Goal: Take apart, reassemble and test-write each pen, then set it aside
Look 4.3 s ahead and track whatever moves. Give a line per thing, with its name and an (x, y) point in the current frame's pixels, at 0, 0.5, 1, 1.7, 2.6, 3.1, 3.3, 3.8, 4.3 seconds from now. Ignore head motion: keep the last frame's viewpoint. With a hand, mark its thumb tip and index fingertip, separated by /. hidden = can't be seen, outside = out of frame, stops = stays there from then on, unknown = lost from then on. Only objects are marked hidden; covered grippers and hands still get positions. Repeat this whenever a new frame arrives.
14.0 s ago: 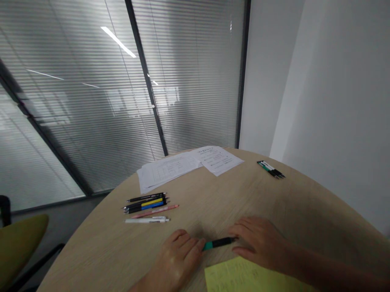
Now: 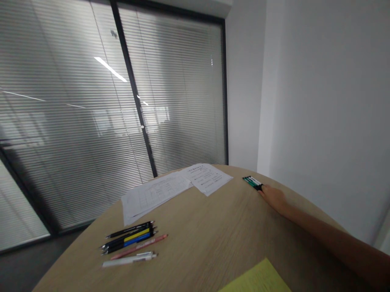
white click pen: (130, 260) (130, 260) (130, 260) (134, 273) (165, 239) (165, 237) (166, 237) (170, 239) (171, 243)
right hand: (260, 191)/(262, 192) (253, 197)/(254, 198) (245, 213)/(244, 216) stops

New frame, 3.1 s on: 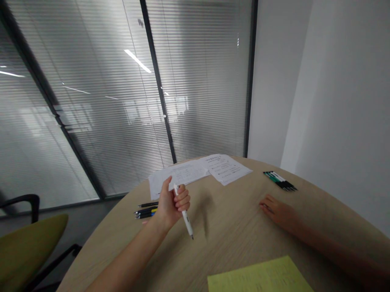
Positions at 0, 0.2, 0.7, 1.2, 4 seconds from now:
white click pen: (184, 213) (185, 213) (188, 215) (189, 218) (277, 285)
left hand: (175, 178)/(176, 194) (179, 179)/(178, 194) (184, 180)/(183, 199) (186, 187)/(180, 199) unknown
right hand: (262, 205)/(260, 208) (262, 206)/(260, 208) (262, 206)/(260, 208) (262, 206)/(259, 208) (239, 291)/outside

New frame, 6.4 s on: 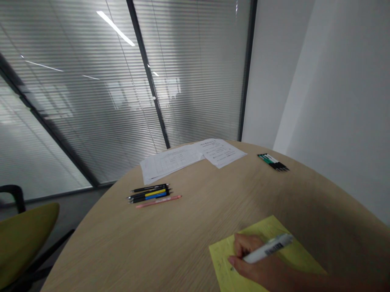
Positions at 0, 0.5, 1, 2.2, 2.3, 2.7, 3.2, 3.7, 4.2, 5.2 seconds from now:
white click pen: (263, 251) (264, 218) (266, 206) (273, 194) (271, 192) (247, 208) (230, 201) (228, 196) (227, 197) (225, 198)
right hand: (233, 262)/(243, 262) (244, 211)/(248, 230) (252, 184)/(242, 185) (270, 162)/(274, 185) (266, 164)/(264, 185) (250, 212)/(242, 210) (244, 197)/(245, 202) (247, 186)/(253, 200) (245, 189)/(252, 204) (244, 193)/(249, 203)

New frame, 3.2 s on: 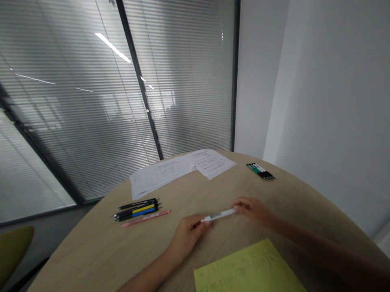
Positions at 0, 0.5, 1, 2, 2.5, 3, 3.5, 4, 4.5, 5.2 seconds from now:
left hand: (208, 223)/(211, 227) (202, 218)/(206, 217) (202, 218)/(202, 227) (203, 218)/(201, 228) (202, 212)/(199, 227) stops
right hand: (234, 209)/(235, 215) (237, 197)/(244, 212) (235, 202)/(242, 216) (235, 205)/(239, 215) (233, 214)/(234, 206) (233, 210)/(238, 212) (234, 205)/(241, 216) (235, 202)/(238, 214) (233, 209)/(236, 212) (233, 208)/(238, 214)

